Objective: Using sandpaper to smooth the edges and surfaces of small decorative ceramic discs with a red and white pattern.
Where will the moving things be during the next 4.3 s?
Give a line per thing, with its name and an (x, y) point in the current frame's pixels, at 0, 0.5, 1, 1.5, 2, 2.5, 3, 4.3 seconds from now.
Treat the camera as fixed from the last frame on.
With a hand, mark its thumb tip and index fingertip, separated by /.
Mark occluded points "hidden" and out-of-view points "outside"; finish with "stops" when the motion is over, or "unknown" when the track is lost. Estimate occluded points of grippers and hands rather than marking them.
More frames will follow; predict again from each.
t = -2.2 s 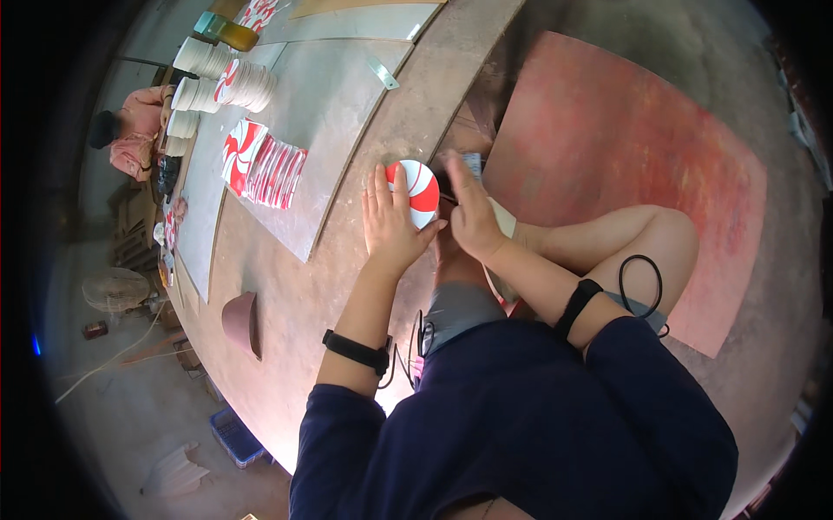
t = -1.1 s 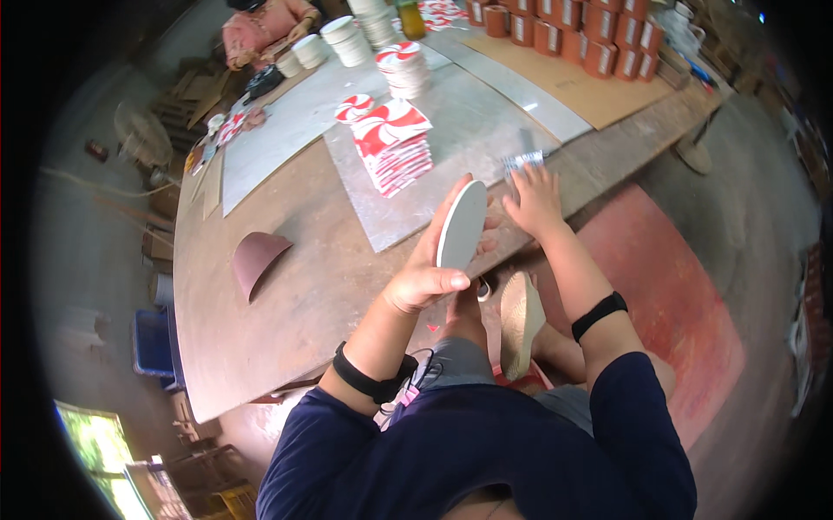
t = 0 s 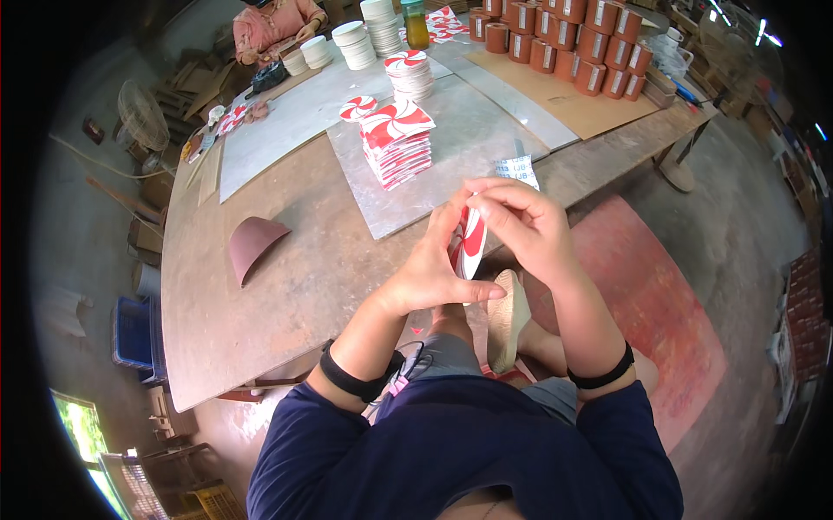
red and white swirl ceramic disc: (471, 240) (479, 244) (479, 262) (486, 278) (489, 277) (486, 277) stops
left hand: (498, 296)/(472, 188) (505, 300)/(472, 190) (502, 318)/(489, 210) (500, 338)/(504, 239) (504, 339)/(504, 238) (505, 337)/(503, 240) (506, 334)/(497, 225) (498, 335)/(504, 224)
right hand: (483, 214)/(472, 196) (495, 260)/(486, 227) (511, 274)/(502, 254) (523, 293)/(511, 281) (524, 277)/(519, 268) (505, 287)/(506, 279) (524, 280)/(517, 259) (523, 297)/(511, 279)

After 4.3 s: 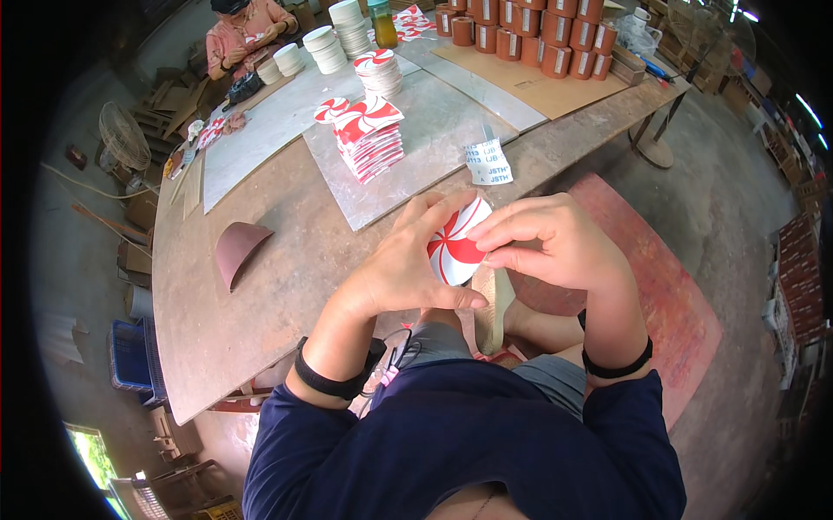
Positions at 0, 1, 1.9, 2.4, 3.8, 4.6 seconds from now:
red and white swirl ceramic disc: (457, 240) (457, 239) (462, 243) (472, 244) (469, 253) (424, 219)
left hand: (475, 304)/(471, 196) (476, 306)/(471, 197) (483, 309)/(478, 201) (489, 301)/(490, 198) (476, 230)/(480, 223) (413, 212)/(431, 199)
right hand: (494, 262)/(479, 245) (491, 262)/(478, 247) (491, 258)/(488, 253) (486, 238)/(483, 224) (497, 268)/(486, 245) (509, 166)/(517, 161)

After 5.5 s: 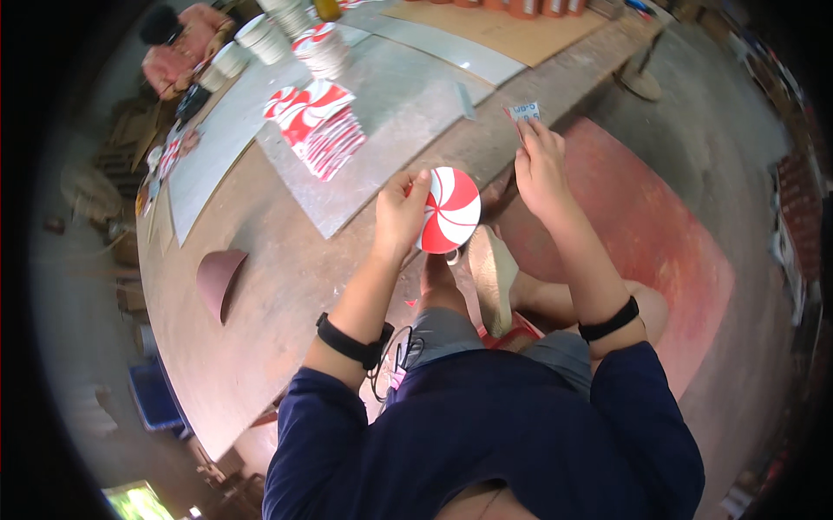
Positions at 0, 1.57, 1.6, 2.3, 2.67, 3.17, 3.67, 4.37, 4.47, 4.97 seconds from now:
red and white swirl ceramic disc: (445, 209) (477, 177) (477, 177) (466, 177) (462, 177) (466, 179) (466, 180) hidden hidden hidden
folded sandpaper with blue-printed backing: (526, 118) (559, 239) (562, 236) (503, 210) (496, 222) (509, 236) (517, 211) (508, 214) (520, 222) (509, 217)
left hand: (423, 172)/(427, 184) (514, 189)/(532, 204) (508, 186)/(524, 196) unknown
right hand: (519, 153)/(520, 125) (513, 268)/(540, 212) (519, 260)/(542, 209) (475, 227)/(490, 189) (468, 240)/(477, 202) (477, 245)/(487, 210) (477, 227)/(496, 192) (475, 227)/(487, 194) (489, 228)/(503, 198) (476, 233)/(486, 201)

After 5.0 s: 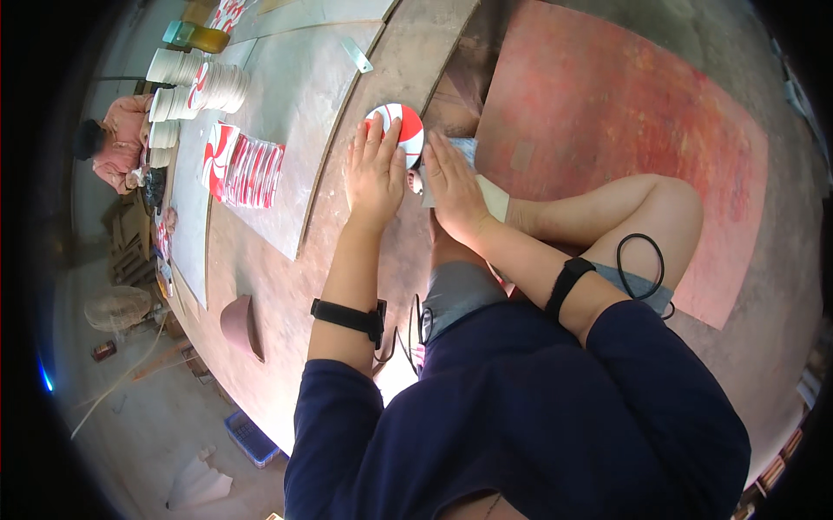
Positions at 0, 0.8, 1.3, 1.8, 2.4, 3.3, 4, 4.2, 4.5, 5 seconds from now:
red and white swirl ceramic disc: hidden hidden (393, 137) hidden hidden (405, 133) (366, 175) (366, 191) (369, 202) (337, 221)
folded sandpaper with blue-printed backing: (452, 159) (461, 150) (456, 132) (477, 153) (468, 148) (532, 101) (556, 98) (556, 97) (439, 176) (434, 154)
right hand: (436, 182)/(427, 146) (440, 180)/(438, 139) (431, 162)/(439, 110) (453, 169)/(460, 127) (444, 169)/(444, 125) (527, 138)/(526, 81) (563, 138)/(552, 65) (558, 139)/(540, 67) (453, 246)/(387, 207) (442, 238)/(375, 194)

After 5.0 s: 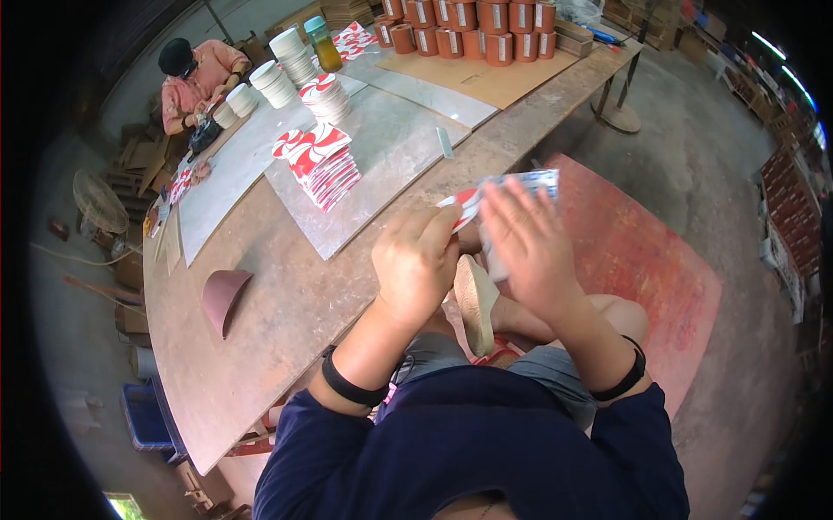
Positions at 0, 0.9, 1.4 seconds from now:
folded sandpaper with blue-printed backing: (518, 201) (502, 206) (528, 198)
right hand: (499, 250)/(483, 208) (500, 239)/(493, 193) (512, 231)/(508, 186)

